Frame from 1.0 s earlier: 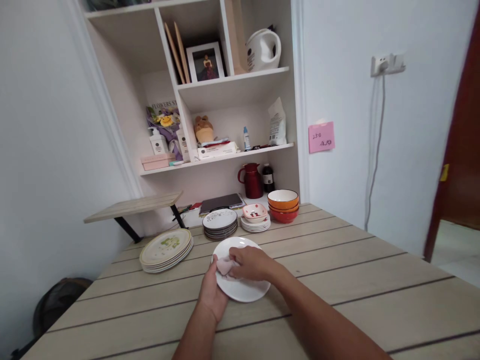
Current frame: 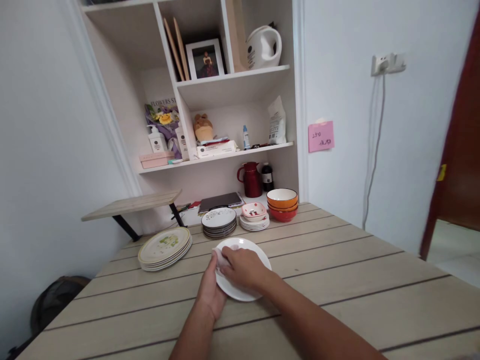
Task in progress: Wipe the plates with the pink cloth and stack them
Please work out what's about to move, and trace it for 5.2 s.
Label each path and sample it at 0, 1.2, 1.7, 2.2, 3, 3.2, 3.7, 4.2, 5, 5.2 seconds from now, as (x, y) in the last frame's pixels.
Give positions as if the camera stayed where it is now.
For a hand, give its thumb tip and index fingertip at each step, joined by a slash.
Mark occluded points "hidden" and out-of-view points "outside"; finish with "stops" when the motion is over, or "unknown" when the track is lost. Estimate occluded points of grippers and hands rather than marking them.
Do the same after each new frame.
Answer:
white plate: (243, 270) (242, 269) (244, 272) (242, 271) (235, 264) (235, 265) (233, 264) (235, 266) stops
pink cloth: (221, 258) (219, 252) (222, 254) (232, 246) (229, 247) (234, 251) (220, 263) (233, 257) (232, 259) (220, 268)
left hand: (220, 251)/(233, 252) (224, 252)/(232, 250) (225, 252)/(233, 252) (225, 255)/(233, 253) (217, 258)/(223, 252) (217, 258)/(223, 253) (215, 256)/(223, 249) (216, 258)/(222, 250) (218, 258)/(225, 251) (218, 257)/(227, 252)
right hand: (223, 268)/(225, 260) (224, 259)/(226, 255) (225, 265)/(230, 258) (237, 252)/(238, 246) (237, 253)/(235, 247) (239, 260)/(242, 251) (228, 268)/(224, 259) (236, 266)/(241, 256) (239, 268)/(239, 259) (231, 278)/(228, 266)

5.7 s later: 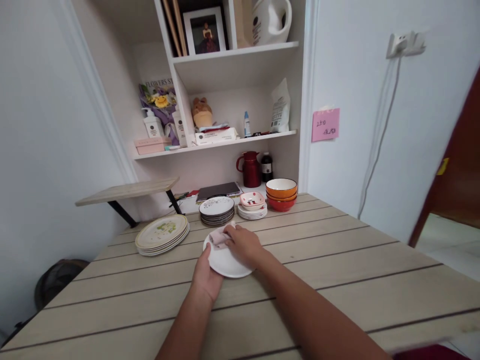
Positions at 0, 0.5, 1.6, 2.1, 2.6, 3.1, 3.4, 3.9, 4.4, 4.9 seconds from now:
pink cloth: (220, 237) (219, 245) (227, 240) (217, 258) (230, 243) (229, 242) (222, 262) (226, 244) (216, 252) (230, 251)
right hand: (230, 240)/(226, 233) (229, 249)/(226, 241) (238, 242)/(233, 235) (228, 262)/(224, 255) (239, 244)/(236, 238) (238, 243)/(235, 238) (234, 269)/(229, 259) (236, 245)/(233, 238) (225, 255)/(216, 243) (241, 257)/(239, 250)

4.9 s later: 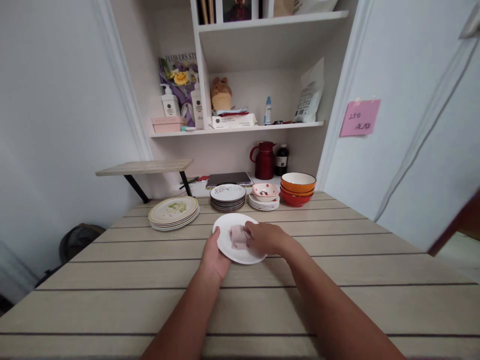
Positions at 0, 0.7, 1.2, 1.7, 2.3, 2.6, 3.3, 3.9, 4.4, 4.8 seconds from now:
pink cloth: (239, 236) (229, 225) (232, 246) (229, 233) (227, 246) (226, 239) (235, 241) (232, 232) (230, 246) (225, 240)
right hand: (250, 243)/(248, 237) (239, 230)/(232, 220) (244, 254)/(240, 246) (241, 235)/(233, 226) (238, 251)/(233, 241) (236, 241)/(227, 229) (245, 248)/(244, 241) (243, 234)/(238, 227) (238, 254)/(236, 245) (234, 244)/(228, 235)

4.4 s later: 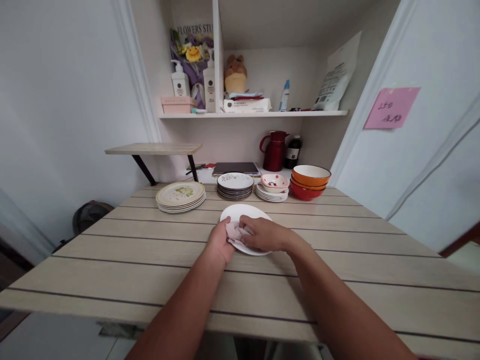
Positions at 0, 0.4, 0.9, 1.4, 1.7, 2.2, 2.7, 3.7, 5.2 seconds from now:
pink cloth: (235, 232) (230, 226) (243, 218) (231, 232) (228, 229) (241, 227) (235, 224) (239, 228) (230, 234)
left hand: (235, 218)/(241, 215) (233, 216)/(238, 212) (233, 218)/(239, 215) (233, 221)/(238, 215) (231, 219)/(236, 212) (232, 225)/(236, 218) stops
right hand: (243, 239)/(241, 232) (239, 230)/(234, 221) (252, 222)/(253, 219) (240, 243)/(237, 234) (238, 231)/(231, 223) (249, 235)/(252, 230) (245, 229)/(245, 223) (249, 235)/(251, 231) (240, 240)/(237, 232)

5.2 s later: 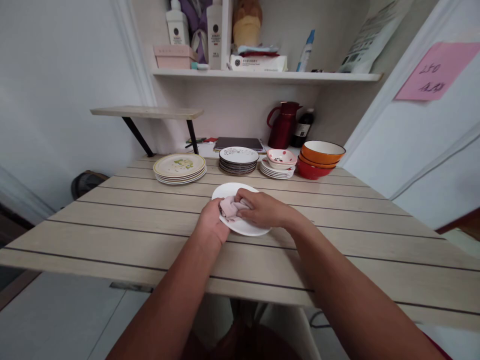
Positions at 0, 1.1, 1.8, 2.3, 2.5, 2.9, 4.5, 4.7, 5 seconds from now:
pink cloth: (230, 207) (226, 208) (236, 206) (230, 208) (232, 203) (242, 207) (240, 191) (242, 192) (245, 193)
left hand: (232, 198)/(238, 189) (229, 197)/(234, 187) (232, 200)/(237, 190) (234, 199)/(240, 187) (233, 199)/(239, 188) (230, 201)/(235, 193) (230, 192)/(239, 189) (226, 191)/(225, 185) (218, 184)/(216, 163)
right hand: (241, 213)/(238, 205) (237, 209)/(227, 203) (247, 210)/(247, 208) (240, 214)/(240, 209) (244, 206)/(242, 200) (253, 215)/(253, 210) (258, 208)/(250, 205) (264, 208)/(252, 205) (268, 209)/(250, 205)

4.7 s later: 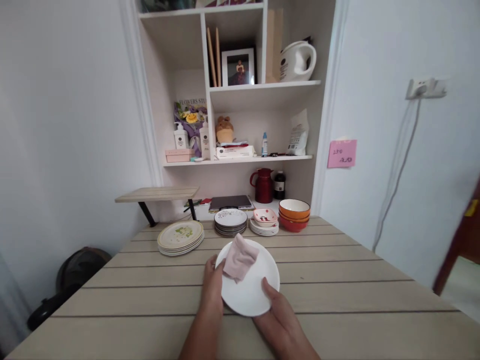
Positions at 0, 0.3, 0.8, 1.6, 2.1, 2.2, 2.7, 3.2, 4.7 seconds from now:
white plate: (247, 278) (249, 280) (246, 283) (248, 281) (249, 279) (250, 279) (248, 282) (250, 281) (246, 290)
pink cloth: (240, 258) (242, 259) (252, 269) (252, 260) (265, 280) (264, 275) (240, 282) (265, 293) (237, 293)
left hand: (226, 259)/(225, 251) (219, 256)/(217, 237) (249, 282)/(256, 261) (236, 267)/(252, 251) (251, 290)/(270, 276) (252, 283)/(271, 270) (231, 291)/(240, 274) (261, 310)/(274, 286) (228, 306)/(244, 280)
right hand: (260, 273)/(249, 271) (263, 273)/(248, 271) (267, 271)/(248, 268) (270, 269)/(253, 262) (271, 268)/(254, 262) (271, 268)/(255, 262) (269, 269)/(244, 264) (271, 274)/(255, 273) (266, 275)/(244, 273)

